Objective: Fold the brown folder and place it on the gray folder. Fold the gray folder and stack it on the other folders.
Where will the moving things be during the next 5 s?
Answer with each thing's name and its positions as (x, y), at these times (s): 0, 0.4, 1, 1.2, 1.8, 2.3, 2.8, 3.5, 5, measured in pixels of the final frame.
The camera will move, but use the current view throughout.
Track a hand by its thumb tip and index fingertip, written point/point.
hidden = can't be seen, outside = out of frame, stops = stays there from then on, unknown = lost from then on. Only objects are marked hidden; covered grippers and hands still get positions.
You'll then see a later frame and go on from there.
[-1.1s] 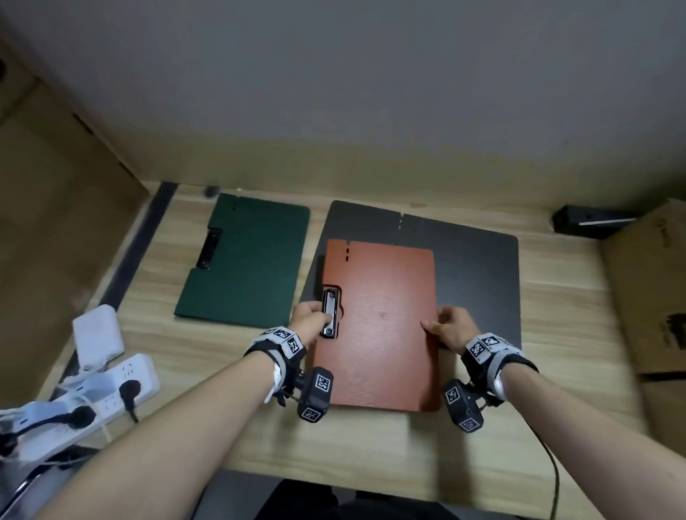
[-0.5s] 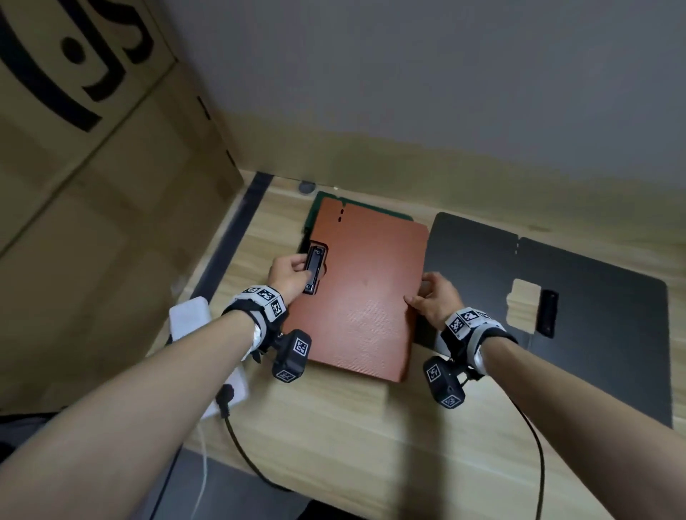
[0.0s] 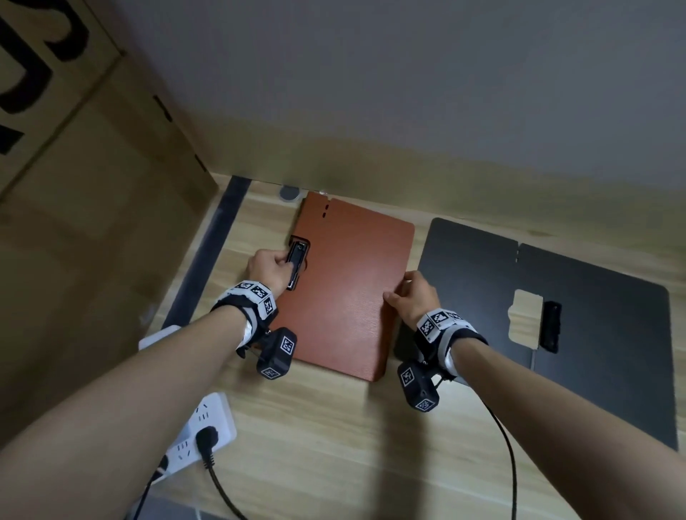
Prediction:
gray folder: (541, 322) (541, 322) (541, 322) (528, 324) (527, 340) (472, 329) (573, 380) (505, 345) (348, 286)
left hand: (289, 263)/(286, 253) (290, 263)/(286, 254) (390, 295)/(401, 275) (424, 327)/(419, 300) (433, 349)/(413, 335) (393, 330)/(386, 318) (622, 388)/(592, 388) (482, 402)/(458, 377) (286, 301)/(271, 303)
right hand: (384, 293)/(401, 281) (382, 291)/(397, 287) (525, 367)/(548, 343) (545, 394)/(579, 368) (566, 429)/(586, 387) (518, 426)/(519, 382) (610, 404)/(600, 394) (594, 398)/(589, 388) (384, 315)/(400, 305)

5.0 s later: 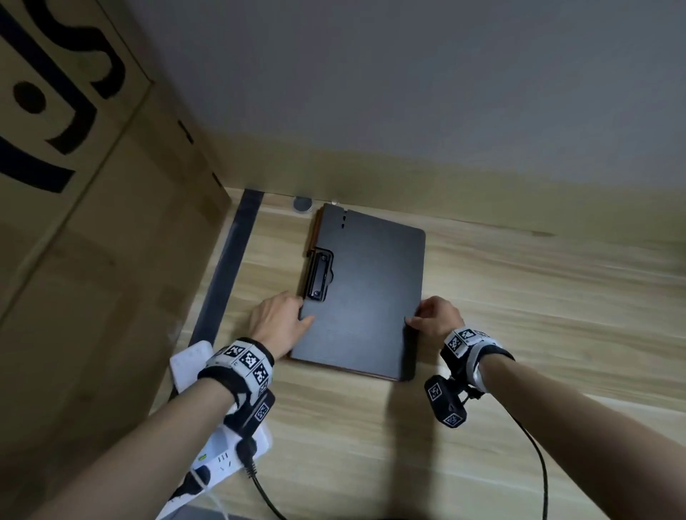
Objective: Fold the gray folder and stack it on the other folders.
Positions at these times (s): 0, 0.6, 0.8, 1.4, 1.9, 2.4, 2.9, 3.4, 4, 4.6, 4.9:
brown folder: hidden (320, 237) (333, 233) (415, 240) (567, 228) (543, 288) (606, 306) (614, 311) (531, 281) hidden hidden
gray folder: (364, 293) (369, 294) (380, 297) (458, 327) (566, 303) (556, 340) (599, 361) (595, 361) (553, 335) (421, 295) (333, 283)
green folder: hidden hidden (328, 234) (405, 240) (563, 215) (538, 275) (599, 292) (607, 297) (526, 267) hidden hidden
left hand: (315, 313)/(299, 315) (343, 285)/(308, 283) (358, 292)/(328, 286) (439, 336)/(398, 307) (513, 332)/(491, 282) (467, 341)/(479, 293) (553, 258)/(553, 268) (544, 270)/(549, 256) (488, 354)/(480, 307) (382, 274)/(363, 265) (289, 258)/(277, 260)
right hand: (405, 320)/(419, 310) (408, 318)/(421, 308) (415, 324)/(430, 316) (494, 335)/(498, 331) (604, 322)/(641, 289) (608, 359)/(627, 324) (672, 349)/(660, 318) outside (602, 341)/(618, 313) (465, 293)/(470, 290) (369, 295)/(387, 277)

